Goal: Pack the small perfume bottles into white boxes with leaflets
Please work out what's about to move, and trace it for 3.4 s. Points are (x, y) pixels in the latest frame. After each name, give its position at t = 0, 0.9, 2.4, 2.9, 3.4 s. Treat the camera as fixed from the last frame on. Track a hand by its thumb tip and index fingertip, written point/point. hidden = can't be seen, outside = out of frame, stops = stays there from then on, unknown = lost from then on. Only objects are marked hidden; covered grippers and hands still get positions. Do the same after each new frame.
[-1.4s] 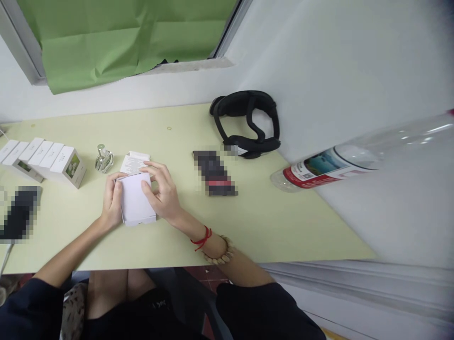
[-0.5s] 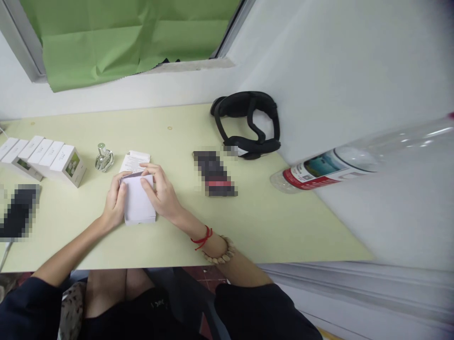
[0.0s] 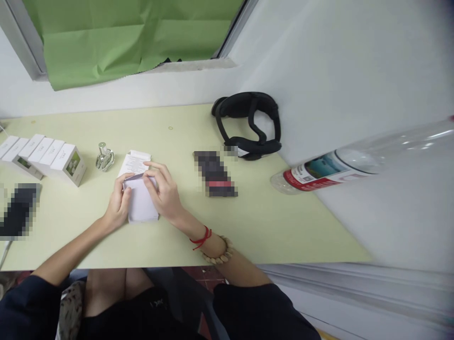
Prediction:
white cardboard insert: (142, 199) (141, 204) (129, 200) (143, 180) (153, 159)
left hand: (128, 189)/(132, 176) (130, 197)/(135, 185) (109, 172)/(117, 177) (107, 177)/(113, 169) (66, 213)/(70, 207)
right hand: (144, 179)/(140, 179) (151, 185)/(145, 179) (136, 187)/(130, 172) (153, 175)/(143, 169) (171, 169)/(157, 148)

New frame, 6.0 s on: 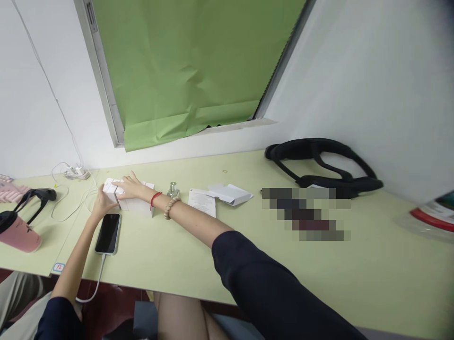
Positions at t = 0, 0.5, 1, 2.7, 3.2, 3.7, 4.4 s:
left hand: (118, 204)/(105, 184) (123, 201)/(113, 186) (131, 203)/(121, 184) (124, 198)/(102, 181) unknown

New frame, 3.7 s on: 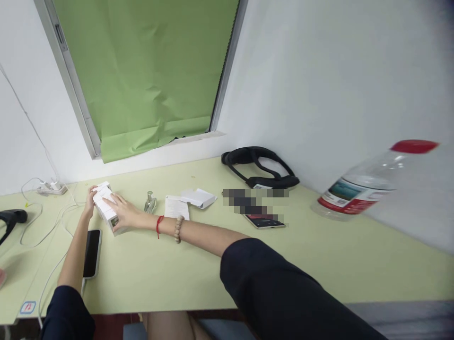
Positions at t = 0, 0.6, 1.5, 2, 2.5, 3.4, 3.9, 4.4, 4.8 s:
row of closed white boxes: (109, 205) (109, 205) (107, 206) (107, 206) (108, 203) (112, 197) (109, 197) stops
left hand: (95, 189)/(97, 187) (101, 202)/(92, 197) (123, 222)/(92, 213) (121, 218)/(98, 219) (122, 216)/(99, 216) (122, 205)/(99, 205) (121, 206)/(97, 206) (116, 204)/(93, 206) (115, 207)/(92, 208)
right hand: (113, 233)/(102, 198) (108, 223)/(105, 199) (109, 191)/(101, 183) (90, 198)/(91, 186) (94, 198)/(92, 189) (106, 191)/(114, 182) (107, 194)/(105, 191) unknown

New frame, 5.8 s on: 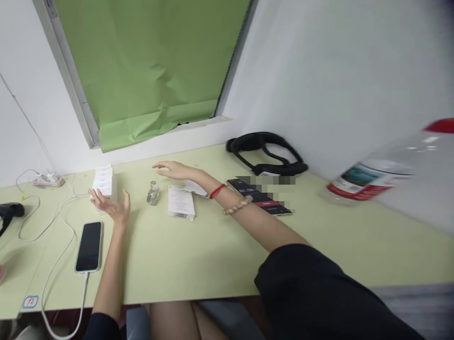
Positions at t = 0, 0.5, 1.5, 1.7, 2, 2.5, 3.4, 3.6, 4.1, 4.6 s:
white cardboard insert: (197, 188) (212, 182) (210, 190) (215, 182) (206, 183) (209, 192) (216, 199) (219, 197) (222, 195) (224, 195)
white printed perfume box: (181, 202) (181, 196) (177, 184) stops
left hand: (124, 192)/(98, 189) (183, 217)/(185, 205) (189, 209)/(192, 216) (193, 205)/(197, 223) (198, 199)/(187, 197) (177, 193)/(167, 184) (199, 213)/(181, 189) (201, 208)/(182, 187) (205, 206)/(185, 186) (207, 207)/(186, 188)
right hand: (157, 173)/(151, 168) (187, 193)/(191, 175) (216, 185)/(217, 177) (227, 177)/(231, 169) (214, 184)/(215, 172) (202, 190)/(185, 197) (197, 200)/(184, 194) (198, 198)/(185, 190) stops

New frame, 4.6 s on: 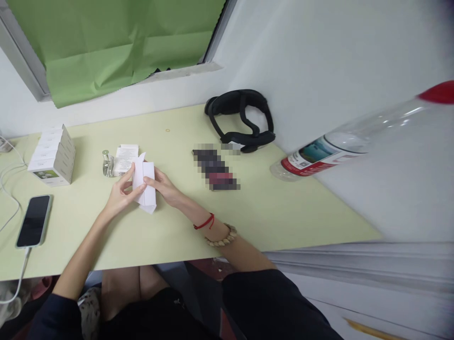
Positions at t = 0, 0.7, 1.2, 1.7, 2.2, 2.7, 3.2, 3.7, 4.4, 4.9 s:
white cardboard insert: (145, 183) (152, 180) (149, 181) (154, 172) (160, 167) (165, 163) (171, 161) (165, 166) (151, 167) (141, 168)
white printed perfume box: (126, 158) (126, 158) (126, 158) (126, 158) (137, 172) (139, 178) (137, 176) (135, 173) (148, 178) (139, 172)
left hand: (147, 185)/(136, 162) (159, 212)/(155, 181) (157, 208)/(153, 180) (151, 201)/(141, 170) (135, 181)/(134, 173) (137, 179)/(125, 173) unknown
right hand: (141, 178)/(134, 164) (148, 165)/(140, 173) (147, 164)/(137, 176) (144, 171)/(142, 164) unknown

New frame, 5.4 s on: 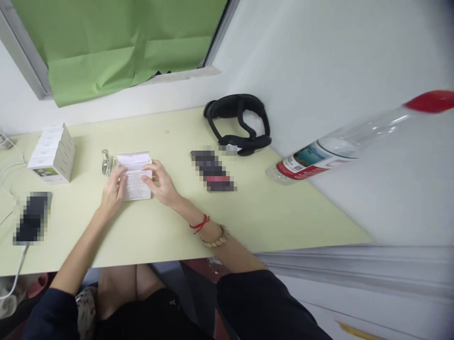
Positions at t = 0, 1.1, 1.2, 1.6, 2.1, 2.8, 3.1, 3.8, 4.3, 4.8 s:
white cardboard insert: (134, 164) (137, 170) (136, 167) (136, 164) (138, 163) (145, 153) (145, 153) (130, 163) (121, 179) (122, 178)
white printed perfume box: (135, 179) (135, 176) (135, 175) (136, 173) (139, 162) (143, 162) (144, 160) (130, 169) (119, 182) (119, 180)
small glass perfume bottle: (107, 163) (107, 163) (107, 163) (106, 164) (108, 175) (114, 178) (118, 181) (116, 181) (105, 186) (115, 179)
left hand: (124, 178)/(127, 170) (121, 181)/(122, 169) (111, 176)/(107, 162) (109, 169)/(103, 160) (102, 179)/(103, 175) (125, 179)/(112, 183) (129, 182)/(115, 186) (128, 178)/(114, 187) (118, 182)/(110, 178) (119, 173)/(114, 182)
right hand: (142, 177)/(139, 171) (137, 180)/(139, 160) (139, 178)/(140, 160) (140, 176)/(145, 154) (149, 167)/(145, 157) (151, 164)/(161, 143) (151, 165)/(161, 143) (141, 174)/(141, 155) (128, 190)/(123, 172) (129, 189)/(126, 168)

